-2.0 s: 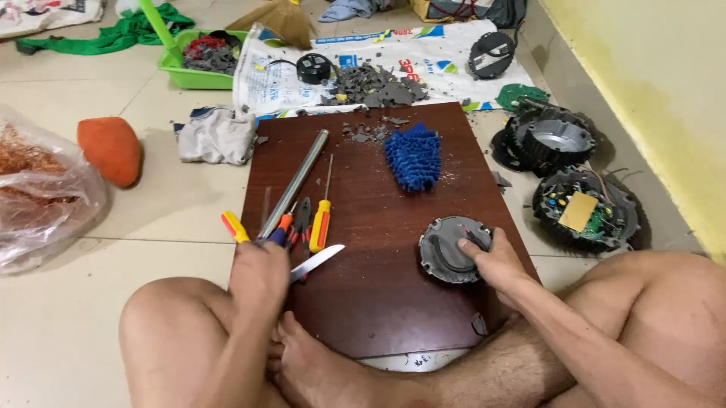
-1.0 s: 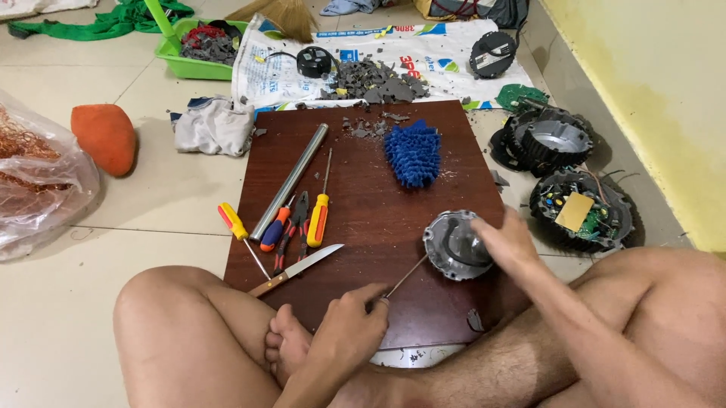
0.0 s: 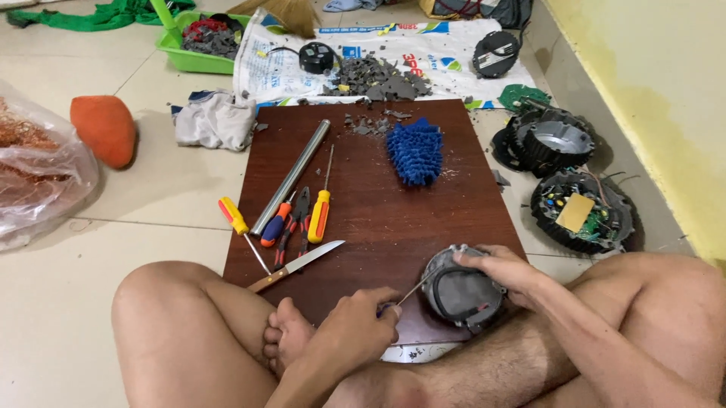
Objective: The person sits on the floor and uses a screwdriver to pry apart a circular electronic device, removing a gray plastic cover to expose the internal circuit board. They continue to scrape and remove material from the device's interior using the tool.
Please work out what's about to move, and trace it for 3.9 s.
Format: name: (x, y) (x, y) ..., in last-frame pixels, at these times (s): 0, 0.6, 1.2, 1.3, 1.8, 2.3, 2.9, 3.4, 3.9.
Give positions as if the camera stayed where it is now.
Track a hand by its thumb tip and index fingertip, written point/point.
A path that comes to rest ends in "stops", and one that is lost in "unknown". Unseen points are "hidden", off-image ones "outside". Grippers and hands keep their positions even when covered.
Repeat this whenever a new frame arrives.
round gray electronic device with black cable: (463, 287) (456, 264) (460, 267) (461, 265) (460, 260) (451, 265) (447, 271) (453, 267) (454, 263)
flathead screwdriver with dark blue handle: (402, 300) (406, 279) (422, 284) (425, 285) (436, 289) (419, 271) (423, 278) (433, 274) (443, 271)
left hand: (391, 314)/(400, 308) (392, 293)/(403, 286) (432, 292)/(431, 286) (439, 304)/(438, 297) (432, 295)/(431, 281) (411, 279)/(420, 274) (413, 288)/(419, 295) (425, 281)/(417, 281) (433, 282)/(443, 276)
right hand: (458, 258)/(455, 261) (460, 242)/(469, 234) (470, 251)/(468, 233) (473, 250)/(472, 232) (473, 245)/(478, 231) (459, 256)/(460, 236) (464, 259)/(459, 243) (466, 257)/(456, 237) (471, 252)/(469, 237)

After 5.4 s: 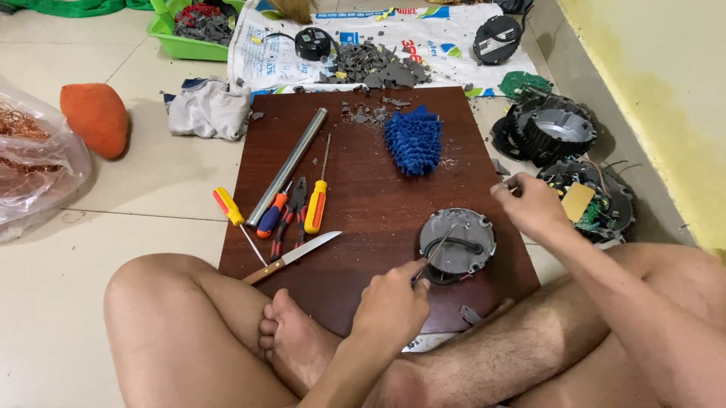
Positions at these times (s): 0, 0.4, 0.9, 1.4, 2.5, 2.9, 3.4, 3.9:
round gray electronic device with black cable: (457, 244) (457, 244) (456, 258) (463, 265) (465, 269) (470, 269) (475, 263) (476, 266)
flathead screwdriver with dark blue handle: (424, 267) (424, 262) (404, 255) hidden hidden hidden (448, 278) (440, 277)
rounded gray cover fragment: (507, 186) (431, 184) (344, 181) stops
left hand: (420, 288)/(423, 266) (417, 278)/(425, 270) (390, 262)/(400, 261) (419, 272)/(417, 273) (416, 285)/(417, 281) (444, 286)/(439, 289) (437, 308)/(444, 284) (432, 292)/(441, 287)
right hand: (498, 190)/(508, 194) (471, 180)/(491, 171) (447, 245)/(452, 223) (447, 253)/(447, 235) (458, 253)/(463, 232) (470, 256)/(465, 234) (480, 247)/(476, 235) (478, 253)/(473, 238)

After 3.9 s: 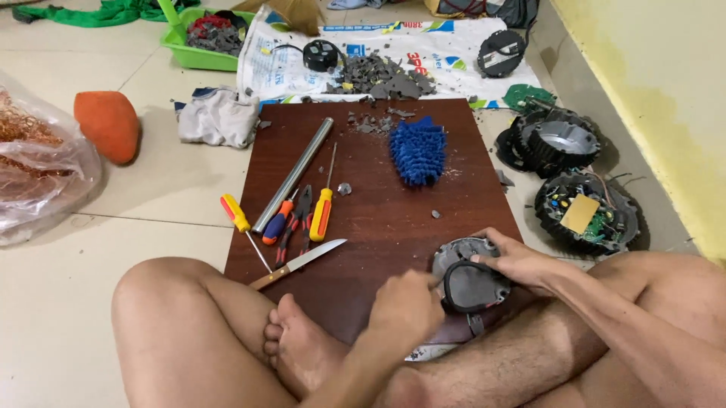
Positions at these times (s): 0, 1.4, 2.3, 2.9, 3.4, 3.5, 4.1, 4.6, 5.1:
round gray electronic device with black cable: (472, 273) (460, 269) (466, 267) (467, 265) (463, 279) (463, 280) (460, 288) (456, 285) (449, 254)
flathead screwdriver with dark blue handle: (437, 284) (406, 274) (393, 277) (401, 278) (398, 288) (399, 291) (398, 300) (395, 290) (399, 269)
left hand: (429, 299)/(438, 294) (393, 291)/(400, 284) (382, 288)/(389, 284) (396, 291)/(401, 280) (387, 299)/(399, 289) (390, 303)/(396, 289) (392, 311)/(390, 311) (386, 307)/(389, 308) (376, 306)/(380, 300)
right hand: (474, 261)/(469, 246) (467, 259)/(466, 237) (464, 244)/(460, 232) (462, 252)/(459, 235) (460, 262)/(457, 244) (466, 268)/(455, 234) (446, 236)/(452, 229) (457, 290)/(481, 269) (455, 245)/(470, 223)

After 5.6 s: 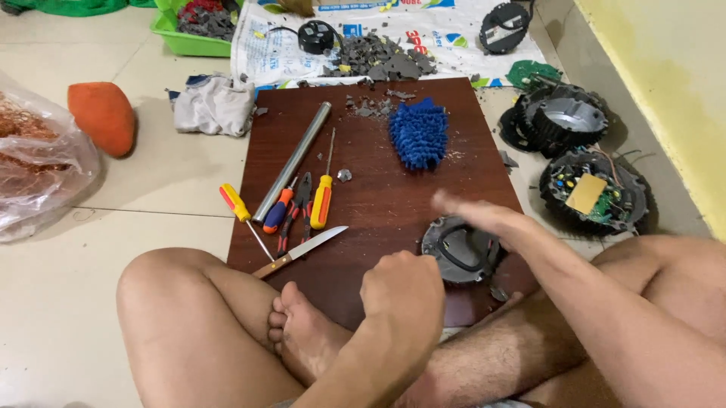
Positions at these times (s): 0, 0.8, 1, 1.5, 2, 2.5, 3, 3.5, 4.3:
round gray electronic device with black cable: (461, 247) (463, 247) (463, 250) (457, 252) (458, 258) (456, 264) (453, 264) (460, 260) (466, 254)
flathead screwdriver with dark blue handle: hidden hidden hidden (403, 269) (388, 264) (374, 260) (383, 268) (392, 276) (414, 275)
left hand: (414, 297)/(413, 296) (402, 288)/(402, 284) (417, 290)/(409, 284) (392, 288)/(393, 284) (405, 261)/(407, 261) (358, 265)/(364, 262) (389, 281)/(393, 282) (382, 281)/(381, 295) (408, 283)/(417, 278)
right hand: (439, 198)/(445, 208) (450, 248)/(468, 211) (451, 253)/(468, 209) (455, 252)/(472, 211) (442, 265)/(448, 218) (442, 258)/(452, 231) (440, 260)/(456, 220) (441, 254)/(459, 227) (460, 249)/(479, 232)

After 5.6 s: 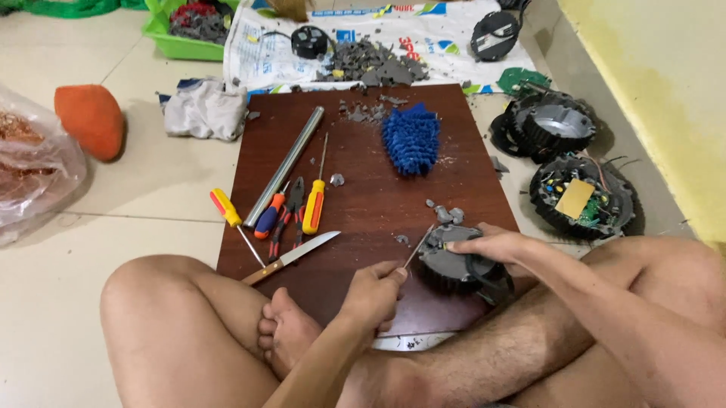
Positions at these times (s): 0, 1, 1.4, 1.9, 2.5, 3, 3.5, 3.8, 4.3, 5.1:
round gray electronic device with black cable: (457, 257) (455, 249) (456, 249) (457, 250) (460, 247) (461, 245) (459, 245) (457, 245) (469, 252) (476, 251)
flathead screwdriver with dark blue handle: (407, 264) (409, 277) (419, 276) (405, 261) (419, 261) (403, 249) (405, 266) (391, 271) (427, 275) (433, 280)
left hand: (402, 272)/(400, 267) (401, 291)/(405, 282) (416, 287)/(416, 274) (403, 274)/(402, 265) (414, 272)/(418, 263) (398, 261)/(396, 250) (387, 273)/(398, 271) (379, 273)/(382, 270) (415, 303)/(415, 295) (427, 293)/(431, 288)
right hand: (449, 247)/(474, 234) (449, 243)/(478, 227) (452, 240)/(479, 231) (448, 240)/(479, 221) (454, 237)/(482, 234) (456, 237)/(486, 230) (449, 243)/(464, 209) (446, 246)/(451, 210) (458, 253)/(463, 219) (471, 244)/(498, 226)

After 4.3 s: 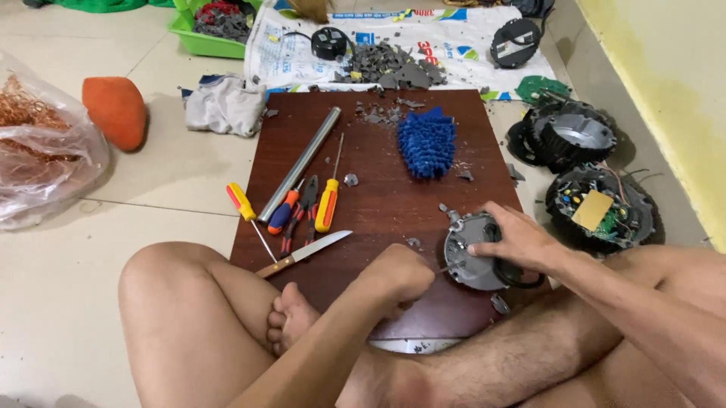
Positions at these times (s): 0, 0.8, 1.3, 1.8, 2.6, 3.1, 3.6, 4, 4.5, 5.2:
flathead screwdriver with dark blue handle: (438, 272) (445, 277) (413, 271) (417, 282) (422, 279) (418, 283) (422, 284) (441, 271) (457, 281) (430, 269)
left hand: (425, 299)/(426, 292) (438, 289)/(442, 285) (404, 272)/(406, 268) (406, 294)/(408, 287) (410, 287)/(413, 286) (406, 291)/(413, 294) (409, 291)/(414, 288) (426, 281)/(433, 282) (459, 297)/(456, 286) (418, 277)/(425, 273)
right hand: (470, 251)/(476, 217) (483, 243)/(511, 225) (462, 247)/(474, 211) (465, 251)/(475, 223) (477, 247)/(498, 215) (477, 249)/(494, 229) (476, 254)/(495, 233) (472, 254)/(492, 228) (474, 246)/(499, 231) (471, 251)/(493, 219)

